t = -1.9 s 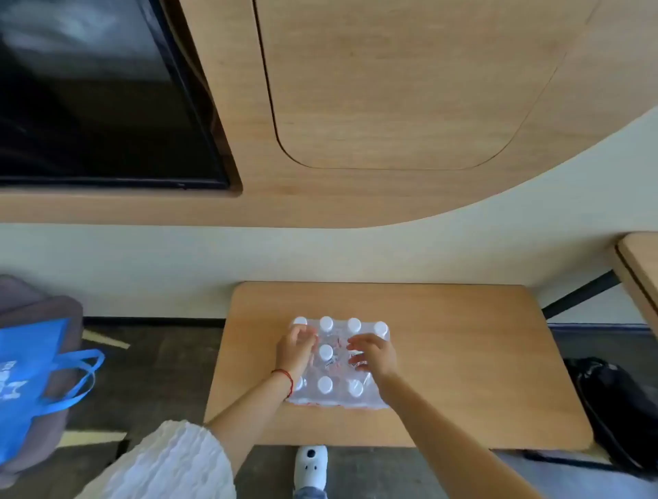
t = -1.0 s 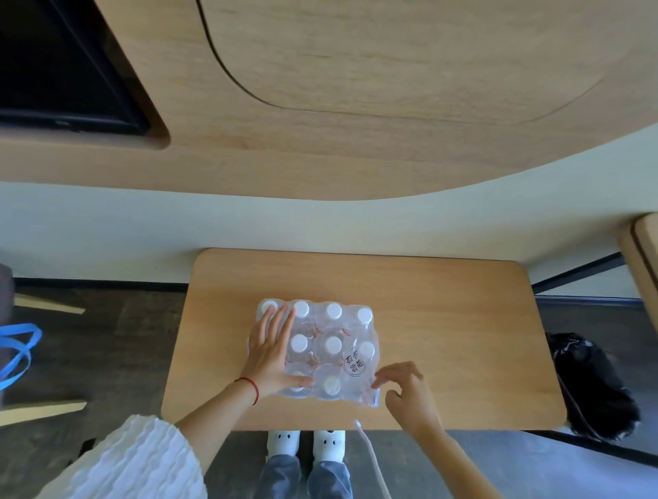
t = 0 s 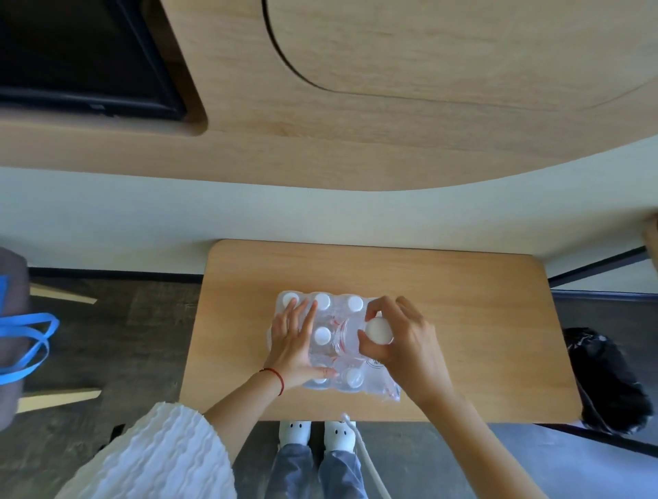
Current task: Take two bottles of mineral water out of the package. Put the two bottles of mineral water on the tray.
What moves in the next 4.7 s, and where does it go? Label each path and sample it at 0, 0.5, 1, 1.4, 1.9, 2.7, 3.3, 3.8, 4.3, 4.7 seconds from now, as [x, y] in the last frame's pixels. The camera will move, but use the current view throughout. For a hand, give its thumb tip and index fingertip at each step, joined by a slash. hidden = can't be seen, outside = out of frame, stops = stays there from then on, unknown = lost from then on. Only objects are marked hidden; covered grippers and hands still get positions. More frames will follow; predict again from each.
clear water bottle with white cap: [370, 337] [324, 326] [287, 317] [291, 312] [336, 280] outside outside outside outside outside
clear water bottle with white cap: [323, 337] [323, 338] [323, 339] [328, 337] [491, 356] hidden hidden hidden outside outside
left hand: [341, 370]/[315, 299] [348, 354]/[334, 302] [307, 347]/[294, 309] [310, 339]/[296, 305] [368, 317]/[356, 281] outside outside outside outside outside
right hand: [359, 335]/[371, 321] [336, 307]/[341, 294] [319, 352]/[321, 330] [326, 339]/[330, 314] [578, 248]/[506, 255] unknown

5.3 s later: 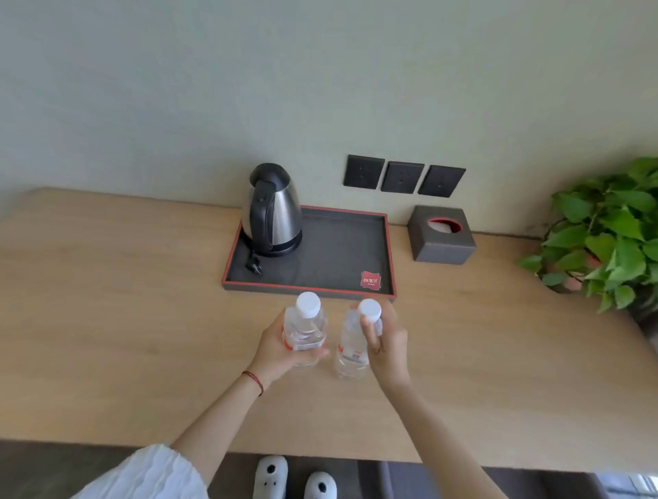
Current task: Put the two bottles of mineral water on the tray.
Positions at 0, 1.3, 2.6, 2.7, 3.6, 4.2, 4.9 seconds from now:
clear water bottle with white cap: [305, 330] [309, 335] [311, 328] [309, 326] [323, 202] [338, 191] [338, 192]
clear water bottle with white cap: [357, 339] [362, 280] [363, 197] stops
left hand: [325, 354]/[309, 323] [325, 315]/[316, 317] [332, 329]/[321, 316] [330, 333]/[325, 315] [339, 181]/[320, 174] [355, 173]/[344, 158] [351, 170]/[337, 162]
right hand: [366, 311]/[363, 316] [368, 250]/[385, 247] [372, 170]/[369, 163] stops

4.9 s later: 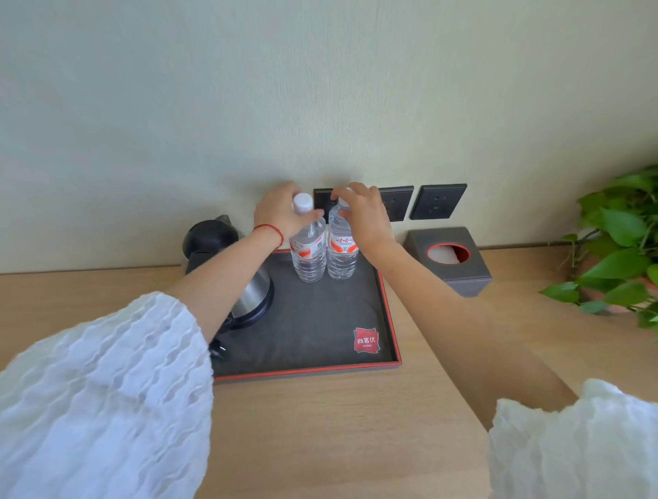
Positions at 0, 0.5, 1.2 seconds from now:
left hand: [320, 211]/[301, 201] [317, 207]/[303, 197] [303, 222]/[293, 227]
right hand: [352, 209]/[337, 197] [354, 208]/[340, 195] [357, 211]/[349, 183]

